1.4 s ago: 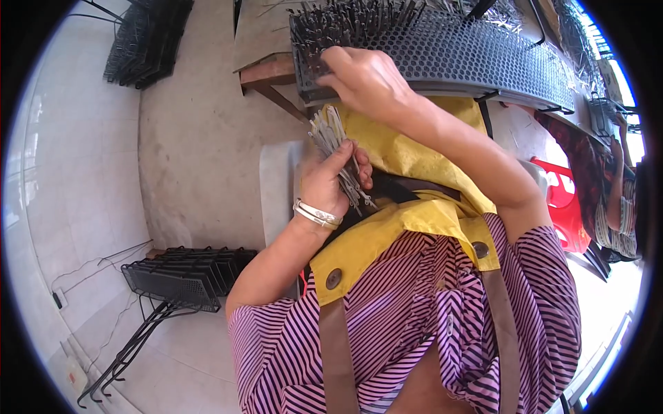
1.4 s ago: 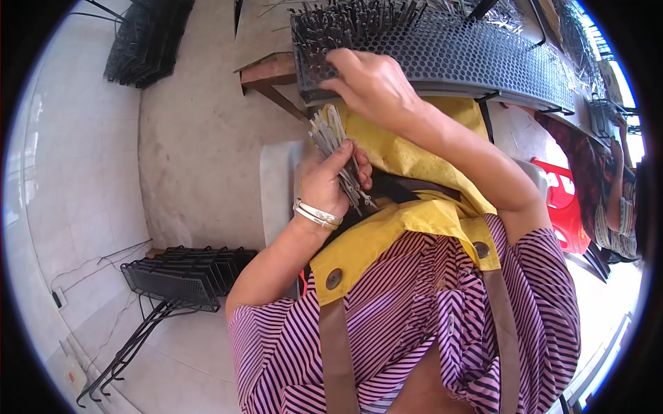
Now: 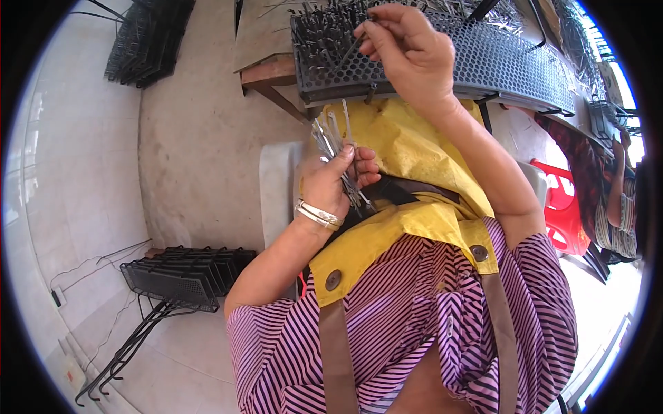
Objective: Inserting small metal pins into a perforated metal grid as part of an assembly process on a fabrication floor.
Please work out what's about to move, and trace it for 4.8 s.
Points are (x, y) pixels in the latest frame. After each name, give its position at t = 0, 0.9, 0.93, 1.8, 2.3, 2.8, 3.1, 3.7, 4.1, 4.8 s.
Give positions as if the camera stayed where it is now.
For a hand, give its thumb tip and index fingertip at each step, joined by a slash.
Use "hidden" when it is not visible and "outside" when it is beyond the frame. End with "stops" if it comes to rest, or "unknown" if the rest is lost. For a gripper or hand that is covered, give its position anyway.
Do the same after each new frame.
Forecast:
bundle of metal pins: (341, 164) (345, 158) (344, 158) (358, 158) (348, 156) (343, 155) (342, 155) stops
thin metal pin: hidden (363, 120) (364, 112) (329, 57) (315, 65) hidden hidden hidden hidden hidden
thin metal pin: hidden hidden hidden hidden hidden hidden (358, 132) (343, 49) hidden hidden
left hand: (347, 148)/(356, 146) (354, 146)/(362, 145) (352, 146)/(360, 145) (374, 166)/(377, 149) (364, 158)/(367, 145) (353, 147)/(358, 144) (349, 147)/(355, 143) (343, 141)/(352, 138) (344, 141)/(356, 141) (347, 146)/(357, 148)
right hand: (373, 26)/(375, 19) (355, 91)/(355, 90) (359, 83)/(359, 81) (349, 42)/(343, 35) (334, 55)/(329, 49) (346, 94)/(353, 77) (359, 107)/(359, 105) (365, 32)/(363, 24) (351, 85)/(341, 70) (370, 92)/(370, 86)

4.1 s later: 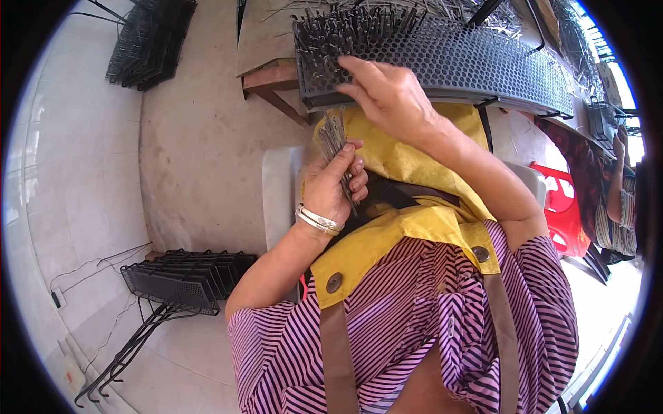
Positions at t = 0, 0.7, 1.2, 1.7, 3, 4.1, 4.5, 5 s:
bundle of metal pins: (338, 155) (340, 157) (340, 153) (365, 151) (368, 151) (370, 150) (375, 151) (384, 157)
thin metal pin: hidden (366, 120) (383, 113) (393, 43) (355, 26) (354, 27) hidden hidden
left hand: (348, 146)/(359, 145) (351, 150)/(359, 153) (352, 144)/(360, 148) (379, 149)/(386, 149) (381, 152)/(387, 151) (382, 151)/(389, 149) (386, 148)/(395, 148) (395, 151)/(407, 154)
right hand: (354, 89)/(344, 74) (373, 97)/(373, 91) (396, 77)/(391, 76) (420, 19)/(420, 19) (370, 25)/(373, 19) (376, 50)/(375, 40) (367, 52)/(344, 30) (390, 122)/(389, 118)

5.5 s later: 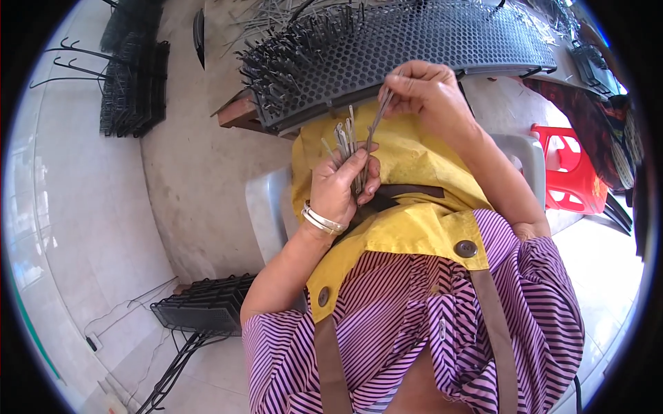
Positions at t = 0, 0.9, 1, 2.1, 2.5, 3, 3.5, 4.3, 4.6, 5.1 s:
thin metal pin: (377, 118) (338, 52) (334, 55) (303, 58) (305, 57) hidden hidden hidden hidden hidden
right hand: (391, 78)/(387, 85) (363, 33)/(357, 32) (356, 39)/(351, 36) (314, 52)/(326, 48) (313, 55)/(314, 50) (319, 51)/(317, 45) (315, 60)/(316, 53) (327, 57)/(316, 54) (328, 41)/(323, 37) (316, 49)/(311, 44)

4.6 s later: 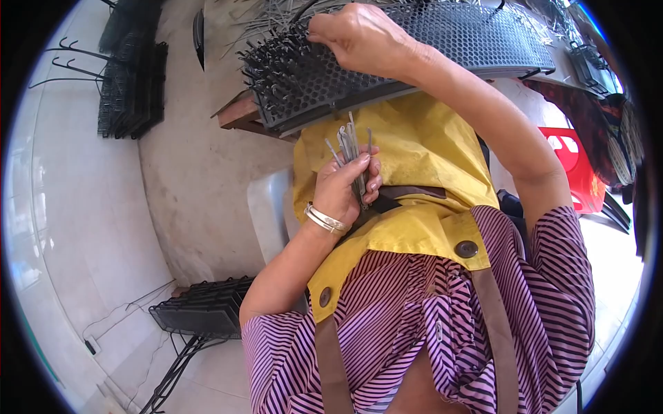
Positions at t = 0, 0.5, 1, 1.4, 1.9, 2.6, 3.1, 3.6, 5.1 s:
thin metal pin: (370, 146) (367, 149) (365, 149) (364, 148) (360, 58) (292, 62) hidden hidden hidden
thin metal pin: hidden hidden hidden hidden hidden hidden (365, 127) (352, 46) hidden
left hand: (366, 156)/(374, 152) (362, 158)/(370, 153) (362, 159)/(370, 153) (359, 154)/(368, 149) (352, 152)/(362, 146) (359, 152)/(374, 147) (363, 150)/(381, 151) (353, 147)/(370, 147) (350, 146)/(364, 145)
right hand: (332, 41)/(327, 37) (319, 48)/(314, 44) (320, 66)/(318, 62) (362, 130)/(361, 126) (381, 45)/(377, 42) (318, 65)/(310, 58) (363, 102)/(363, 107) (378, 21)/(380, 23) (361, 115)/(361, 115)

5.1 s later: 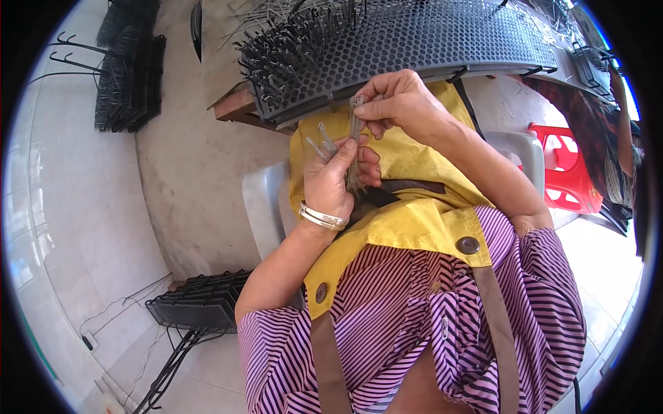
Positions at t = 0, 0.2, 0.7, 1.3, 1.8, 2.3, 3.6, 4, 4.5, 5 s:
small bunch of metal pins: (355, 124) (355, 133) (372, 67) (355, 42) (349, 47) (323, 51) (307, 56) hidden hidden hidden
small bunch of metal pins: hidden (341, 122) (333, 123) (336, 127) (338, 126) (338, 126) (338, 127) (339, 125) (350, 49) (343, 47)
left hand: (348, 139)/(362, 139) (340, 136)/(354, 137) (334, 137)/(349, 138) (342, 141)/(353, 140) (343, 141)/(354, 142) (343, 141)/(354, 142) (343, 141)/(355, 142) (345, 138)/(358, 139) (336, 135)/(360, 136) (339, 135)/(361, 137)
right hand: (359, 108)/(360, 108) (361, 105)/(362, 105) (394, 33)/(387, 37) (391, 6)/(386, 7) (379, 13)/(374, 11) (340, 20)/(333, 16) (325, 51)/(315, 46) (338, 95)/(336, 84) (370, 19)/(365, 24) (363, 21)/(358, 23)

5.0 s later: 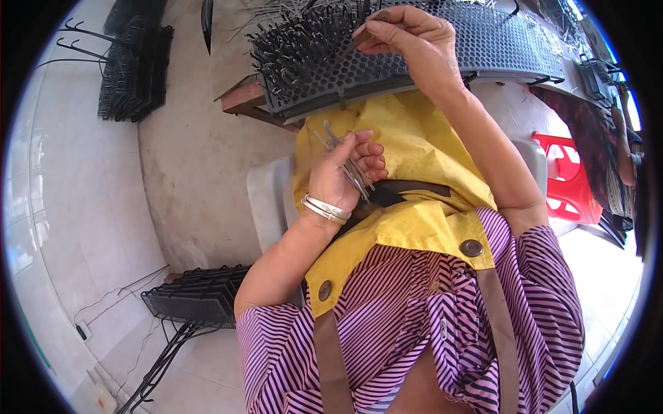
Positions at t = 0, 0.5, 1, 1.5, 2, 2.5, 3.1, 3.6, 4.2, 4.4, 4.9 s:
bundle of metal pins: (347, 164) (351, 165) (350, 164) (351, 165) (351, 166) (348, 170) (333, 174) (329, 175) (334, 172) (336, 171) (348, 164)
small bunch of metal pins: (356, 45) (354, 46) (343, 46) (335, 52) (301, 54) hidden hidden hidden hidden hidden hidden
left hand: (346, 133)/(368, 136) (352, 136)/(371, 137) (353, 135)/(372, 136) (354, 136)/(372, 137) (354, 138)/(371, 138) (353, 143)/(368, 141) (328, 138)/(344, 140) (325, 141)/(341, 142) (333, 141)/(346, 145) (334, 140)/(346, 147) (345, 137)/(363, 137)
right hand: (378, 20)/(373, 22) (370, 30)/(361, 26) (362, 35)/(350, 30) (348, 45)/(341, 37) (315, 48)/(305, 39) (326, 54)/(317, 48) (298, 81)/(298, 72) (279, 86)/(284, 79) (297, 85)/(298, 67) (295, 83)/(292, 58) (370, 112)/(369, 105)

